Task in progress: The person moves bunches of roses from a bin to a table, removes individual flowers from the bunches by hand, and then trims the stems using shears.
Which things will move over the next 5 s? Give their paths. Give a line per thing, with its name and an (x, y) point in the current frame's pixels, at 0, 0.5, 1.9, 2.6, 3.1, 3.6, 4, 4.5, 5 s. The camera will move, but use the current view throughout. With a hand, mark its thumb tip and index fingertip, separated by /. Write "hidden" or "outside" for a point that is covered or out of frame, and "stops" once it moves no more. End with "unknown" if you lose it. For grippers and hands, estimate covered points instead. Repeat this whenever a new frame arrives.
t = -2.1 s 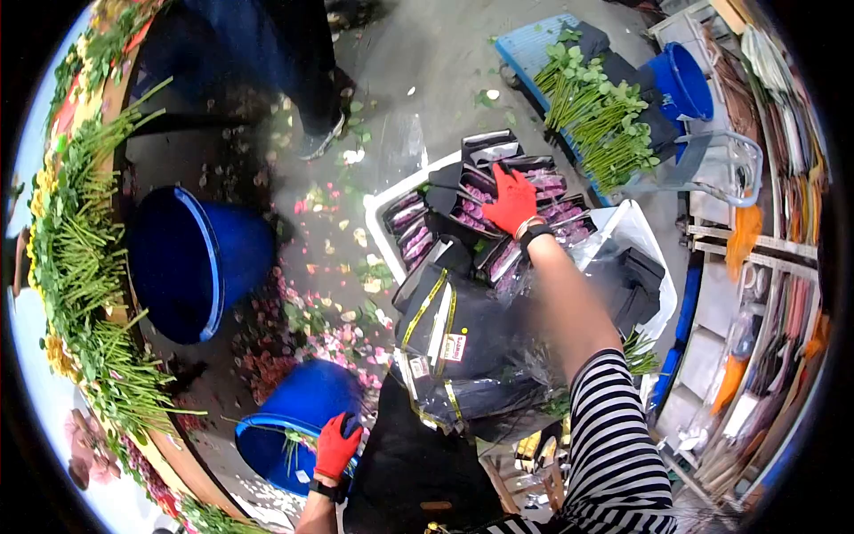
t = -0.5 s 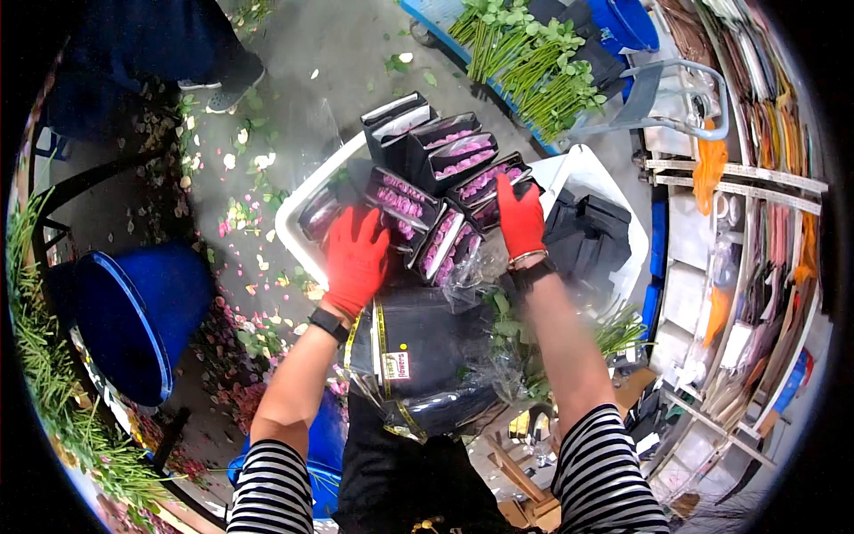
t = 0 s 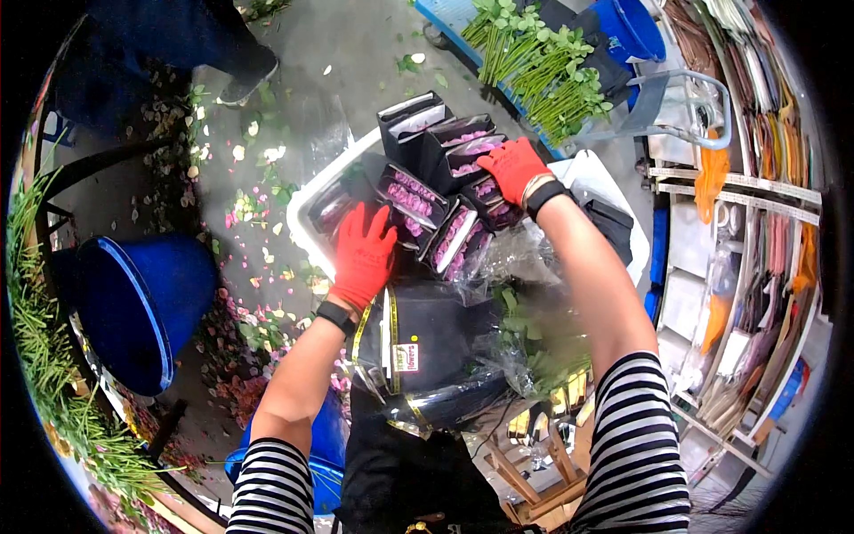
bunch of purple roses: (491, 187) (509, 198) (578, 454) (623, 434) (633, 432) (643, 425) (670, 448) (645, 427) (635, 449)
black corrugated flower sleeve: (496, 207) (509, 244) (713, 521) hidden (754, 463) (759, 459) (765, 468) stops
black corrugated flower sleeve: (464, 150) (493, 161) (671, 407) (706, 385) (693, 356) (705, 361) (715, 366) (728, 372) (712, 406)
left hand: (389, 250)/(393, 230) (378, 256)/(381, 236) outside/(564, 515) (615, 511)/(621, 499) outside/(649, 516) (653, 528)/(650, 512) outside/(655, 527) (623, 533)/(638, 524) outside
right hand: (497, 175)/(484, 165) (516, 193)/(511, 186) (702, 421)/(708, 402) (720, 397)/(722, 387) (709, 372)/(710, 363) (710, 383)/(707, 375) (731, 373)/(731, 366) (717, 363)/(720, 353) (740, 390)/(734, 384)

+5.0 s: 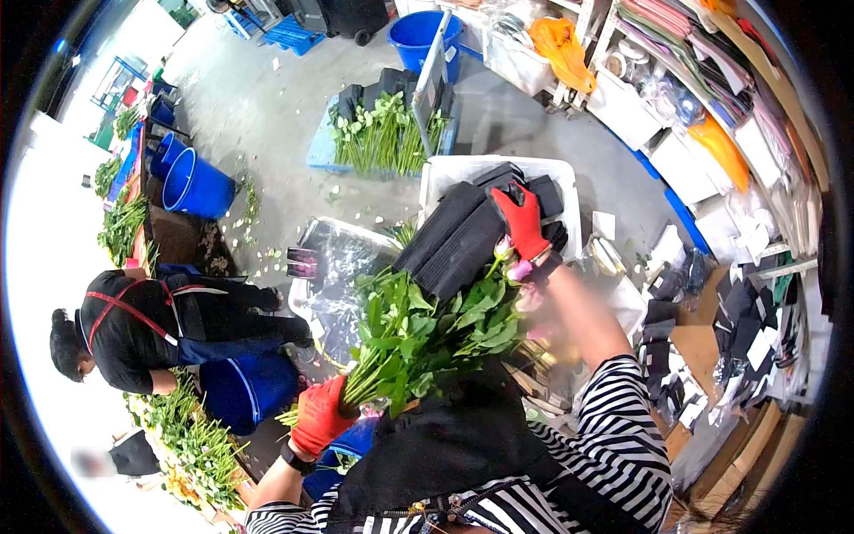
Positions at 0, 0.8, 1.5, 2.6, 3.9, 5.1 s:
bunch of purple roses: (420, 327) (392, 360) (387, 373) (418, 335) (443, 342) (316, 437)
black corrugated flower sleeve: (454, 240) (500, 288) (496, 323) (534, 242) (521, 206) (435, 257)
left hand: (356, 407)/(350, 387) (292, 371)/(301, 360) (282, 381)/(289, 364) (307, 406)/(307, 369) (360, 445)/(352, 415) (292, 503)/(283, 495)
right hand: (492, 191)/(497, 194) (530, 227)/(509, 226) (511, 257)/(510, 254) (556, 185)/(550, 197) (543, 178)/(542, 186) (423, 262)/(413, 242)

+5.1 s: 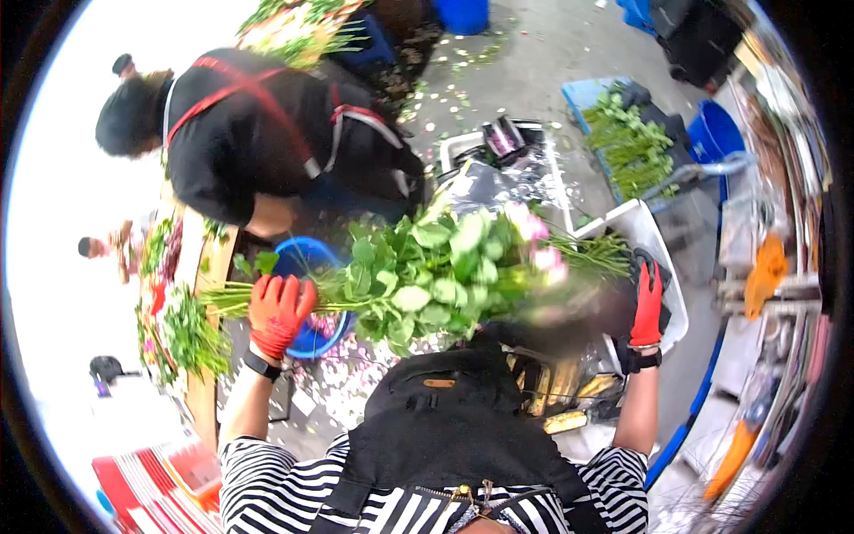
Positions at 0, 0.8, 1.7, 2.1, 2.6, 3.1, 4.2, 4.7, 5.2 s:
bunch of purple roses: (414, 278) (225, 451) (210, 325) (173, 295) (123, 274) (156, 247) (165, 250) stops
left hand: (300, 297)/(306, 283) (185, 444)/(184, 442) (205, 367)/(195, 352) (179, 324)/(178, 313) (128, 282)/(130, 274) (159, 250)/(158, 247) (181, 344)/(186, 340) (268, 418)/(278, 415) (278, 450)/(279, 437)
right hand: (635, 279)/(644, 261) (245, 439)/(231, 429) (208, 324)/(209, 320) (171, 293)/(172, 288) (111, 261)/(109, 251) (160, 270)/(167, 260) (243, 374)/(257, 367) (346, 478)/(360, 481) (404, 515)/(428, 516)

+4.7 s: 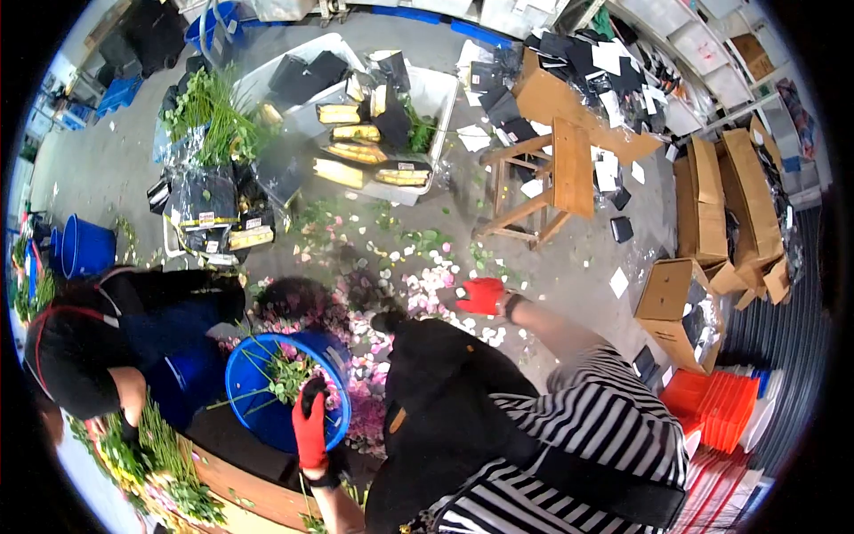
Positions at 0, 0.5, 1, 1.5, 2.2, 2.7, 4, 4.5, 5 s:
wooden stool: (554, 174) (554, 174) (561, 166) (550, 199) (495, 276) (465, 298) (396, 352) hidden hidden
left hand: (320, 396)/(319, 383) (438, 410)/(420, 411) (509, 356)/(493, 363) (542, 409)/(530, 414) (450, 460)/(440, 464) (378, 486)/(362, 484) (314, 508)/(303, 510) outside outside
right hand: (460, 306)/(467, 289) (538, 241)/(532, 214) (545, 207)/(540, 192) (536, 231)/(535, 221) (496, 324)/(496, 317) (463, 359)/(465, 350) (378, 379)/(381, 371) (320, 398)/(309, 392) (348, 533)/(323, 532)

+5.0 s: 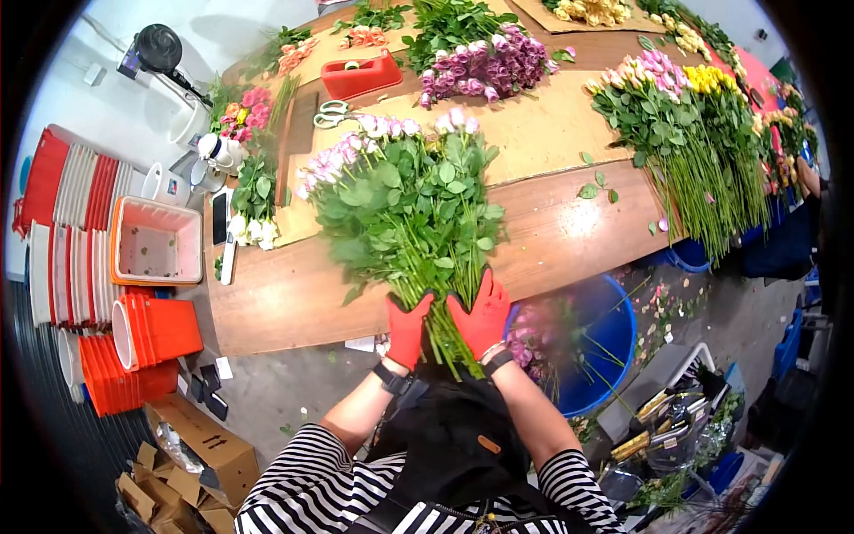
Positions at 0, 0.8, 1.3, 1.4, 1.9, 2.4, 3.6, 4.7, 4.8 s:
large bunch of pale pink roses: (407, 214) (448, 221) (426, 220) stops
small bunch of pink roses: hidden hidden (515, 270) (515, 278) (563, 274) (504, 353) (506, 443) (490, 439) (488, 435)
left hand: (429, 297)/(412, 285) (399, 304)/(399, 295) (384, 345)/(347, 319) (388, 364)/(361, 339) (454, 375)/(464, 358) (494, 394)/(508, 361) (502, 442)/(517, 438) (475, 441)/(492, 414) (473, 438)/(489, 412)
right hand: (452, 298)/(489, 271) (469, 314)/(481, 297) (493, 322)/(505, 312) (503, 328)/(513, 320) (539, 353)/(535, 353) (520, 430)/(529, 422) (524, 458)/(537, 427) (507, 448)/(521, 439) (510, 445)/(525, 433)

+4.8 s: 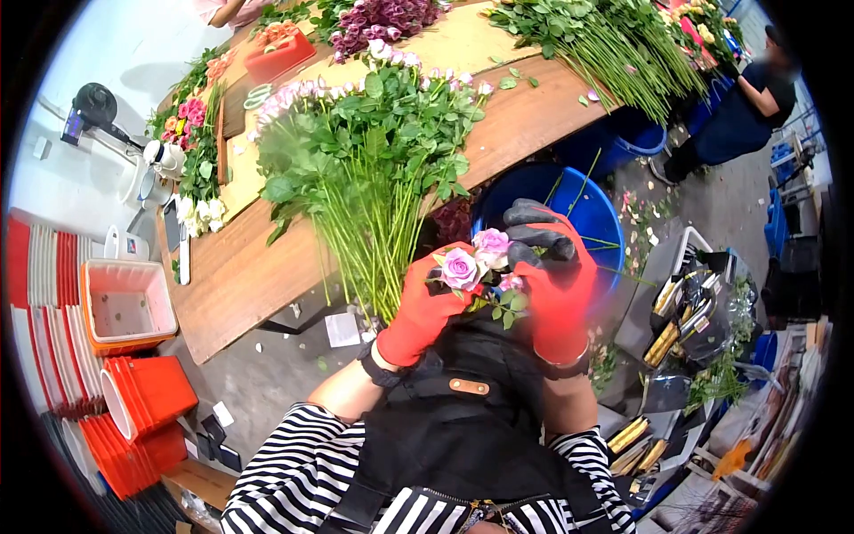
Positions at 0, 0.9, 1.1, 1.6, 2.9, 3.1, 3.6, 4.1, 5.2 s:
small bunch of pink roses: (480, 271) (462, 239) (449, 234) (426, 237) (386, 227) (389, 227) (422, 187) (425, 188) (470, 203)
small bunch of pink roses: hidden hidden hidden hidden (486, 121) (484, 121) (507, 107) (546, 169) (503, 237)
left hand: (466, 295)/(472, 251) (462, 255)/(431, 232) (459, 245)/(427, 227) (421, 259)/(420, 230) (377, 204)/(395, 191) (381, 207)/(394, 191) (397, 143)/(408, 139) (399, 145)/(410, 137) (457, 223)/(456, 192)
right hand: (513, 265)/(521, 231) (511, 258)/(521, 218) (463, 266)/(495, 204) (456, 215)/(459, 174) (494, 142)/(488, 138) (495, 147)/(491, 143) (542, 148)/(543, 138) (601, 195)/(602, 180) (541, 288)/(546, 267)

